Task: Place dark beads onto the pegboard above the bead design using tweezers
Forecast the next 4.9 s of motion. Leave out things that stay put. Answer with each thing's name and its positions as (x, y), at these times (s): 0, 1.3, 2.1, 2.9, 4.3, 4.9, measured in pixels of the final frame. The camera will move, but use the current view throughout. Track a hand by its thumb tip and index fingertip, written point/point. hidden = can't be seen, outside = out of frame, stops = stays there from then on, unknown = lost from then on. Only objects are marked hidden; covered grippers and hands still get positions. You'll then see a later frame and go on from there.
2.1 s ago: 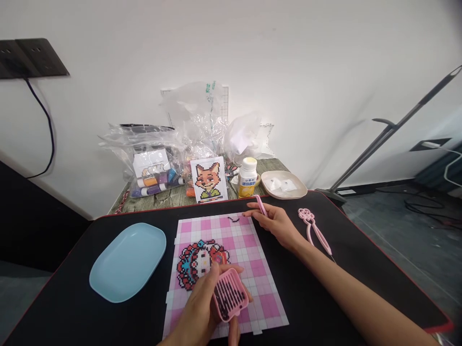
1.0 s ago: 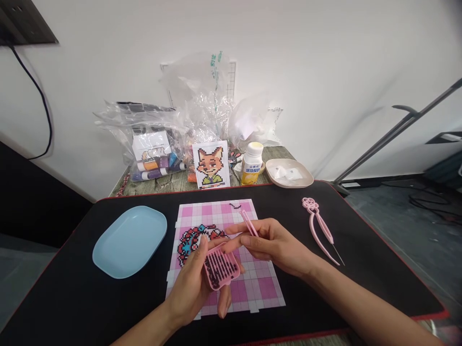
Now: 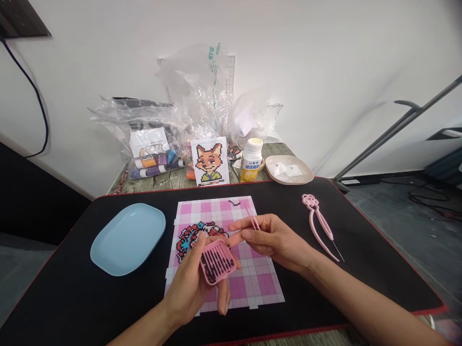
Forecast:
pink grooved bead tray: (217, 262) (223, 268) (227, 274) stops
small pink tweezers: (253, 218) (268, 195) (254, 190) (253, 190) (253, 192) (255, 201)
left hand: (204, 232)/(233, 245) (210, 237)/(235, 235) (216, 240)/(240, 245) (218, 241)/(243, 253) (217, 241)/(232, 240) (216, 241)/(234, 238)
right hand: (241, 234)/(231, 231) (248, 207)/(249, 199) (240, 200)/(241, 193) (240, 202)/(240, 197) (242, 197)/(241, 192) (250, 199)/(260, 204)

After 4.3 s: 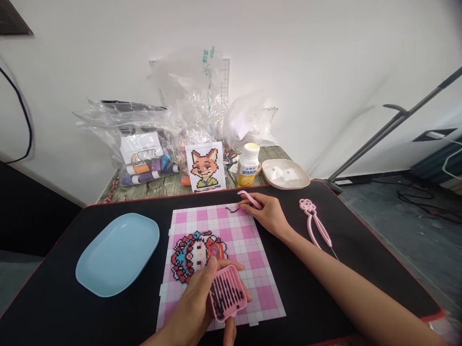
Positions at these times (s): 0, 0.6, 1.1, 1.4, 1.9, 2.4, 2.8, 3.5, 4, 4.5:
small pink tweezers: (251, 199) (254, 208) (251, 209) stops
left hand: (215, 255)/(230, 251) (214, 254)/(232, 249) (212, 252)/(239, 256) (213, 253)/(238, 255) (214, 253)/(237, 256) (214, 253)/(235, 253) stops
right hand: (240, 204)/(239, 198) (248, 206)/(258, 210) stops

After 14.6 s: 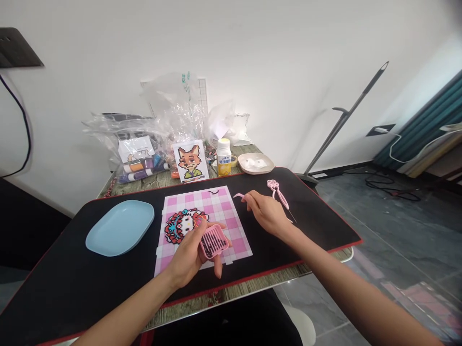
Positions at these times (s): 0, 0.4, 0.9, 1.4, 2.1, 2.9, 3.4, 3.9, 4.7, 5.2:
pink grooved bead tray: (214, 240) (206, 232) (195, 224) (194, 227) (196, 230) (203, 240) stops
small pink tweezers: (242, 197) (232, 191) (209, 209) (207, 214) (209, 210) (226, 183) (227, 187) (228, 188) stops
left hand: (207, 221)/(225, 223) (198, 215)/(215, 213) (188, 208)/(206, 208) (185, 211)/(206, 211) (187, 211)/(206, 213) (195, 216)/(212, 224) (194, 219)/(212, 228) (196, 219)/(213, 228) stops
right hand: (247, 196)/(246, 206) (235, 194)/(234, 195) (208, 213)/(211, 209) (205, 216)/(210, 217) (208, 212)/(212, 213) (225, 183)/(231, 186) (226, 187)/(232, 189) (227, 187)/(232, 190) (225, 192)/(230, 193) (226, 191)/(231, 193)

